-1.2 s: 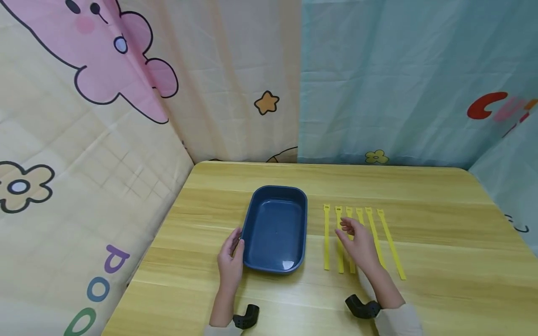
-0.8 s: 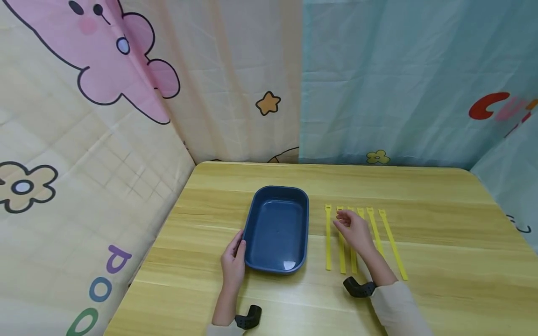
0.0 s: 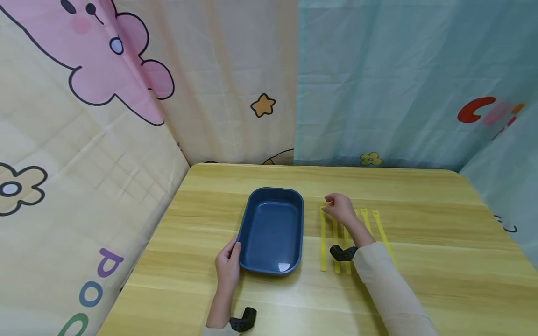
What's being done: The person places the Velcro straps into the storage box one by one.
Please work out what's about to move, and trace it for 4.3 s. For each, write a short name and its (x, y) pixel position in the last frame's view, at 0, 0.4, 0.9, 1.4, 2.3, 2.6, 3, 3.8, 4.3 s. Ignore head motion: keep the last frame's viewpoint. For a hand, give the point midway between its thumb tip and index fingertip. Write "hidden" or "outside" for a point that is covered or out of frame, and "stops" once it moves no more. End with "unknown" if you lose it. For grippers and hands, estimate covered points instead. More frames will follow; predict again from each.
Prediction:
yellow Velcro strap: (324, 239) (324, 239) (324, 239) (323, 239) (318, 239) (318, 238) (320, 235) (322, 228) (323, 223)
right hand: (323, 204) (321, 207) (321, 209) (321, 210) (320, 208) (321, 204) (324, 200) (325, 193) (324, 190)

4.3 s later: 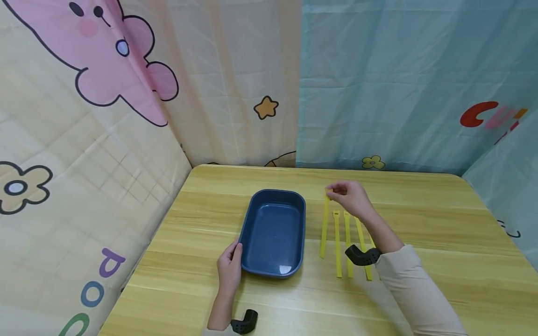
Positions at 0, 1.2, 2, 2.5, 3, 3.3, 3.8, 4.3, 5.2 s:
yellow Velcro strap: (325, 225) (315, 208) (293, 213) (280, 218) (267, 226) (261, 229) (257, 232) stops
right hand: (326, 192) (320, 174) (300, 177) (287, 185) (273, 193) (267, 196) (261, 199) (260, 199) (263, 203)

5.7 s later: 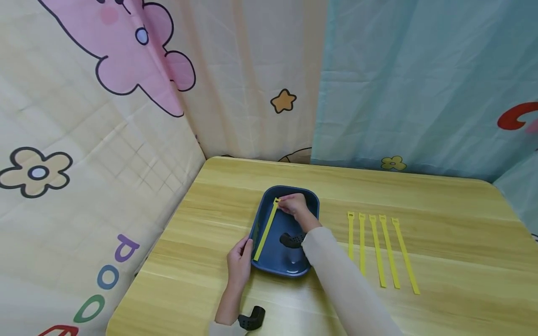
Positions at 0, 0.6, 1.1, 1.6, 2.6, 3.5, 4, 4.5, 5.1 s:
right hand: (277, 202) (277, 203) (278, 197) (282, 195) (304, 191) (325, 192) (333, 195) (342, 198) (349, 201)

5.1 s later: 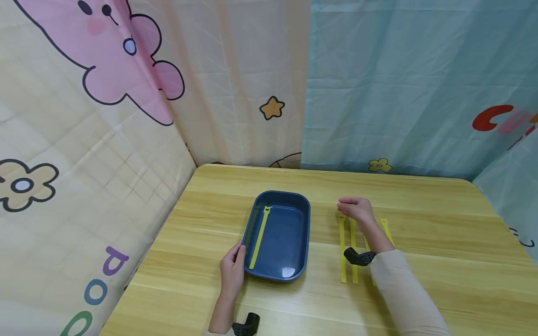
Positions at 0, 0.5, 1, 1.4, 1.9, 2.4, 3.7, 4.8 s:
right hand: (338, 203) (342, 207) (339, 213) (338, 217) (338, 217) (339, 215) (340, 207) (341, 204)

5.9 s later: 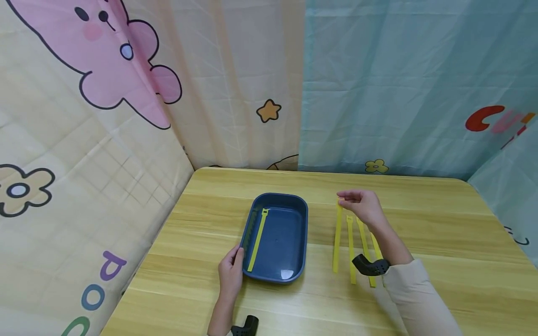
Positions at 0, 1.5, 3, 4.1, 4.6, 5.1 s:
yellow Velcro strap: (338, 236) (327, 217) (299, 220) (277, 231) (270, 234) (263, 237)
right hand: (338, 199) (328, 180) (303, 183) (281, 196) (273, 200) (266, 204)

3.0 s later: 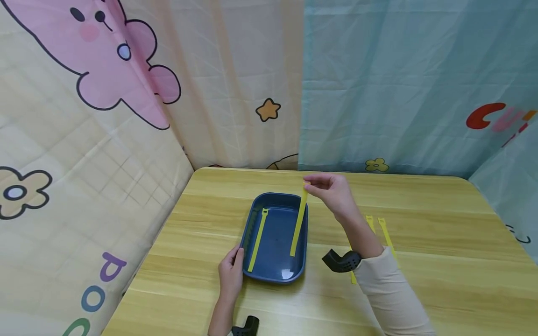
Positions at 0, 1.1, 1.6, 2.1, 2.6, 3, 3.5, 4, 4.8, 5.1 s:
yellow Velcro strap: (299, 220) (277, 232) (270, 235) (263, 238) (260, 240) (262, 239) stops
right hand: (303, 183) (281, 196) (272, 200) (266, 204) (262, 206) (268, 204) stops

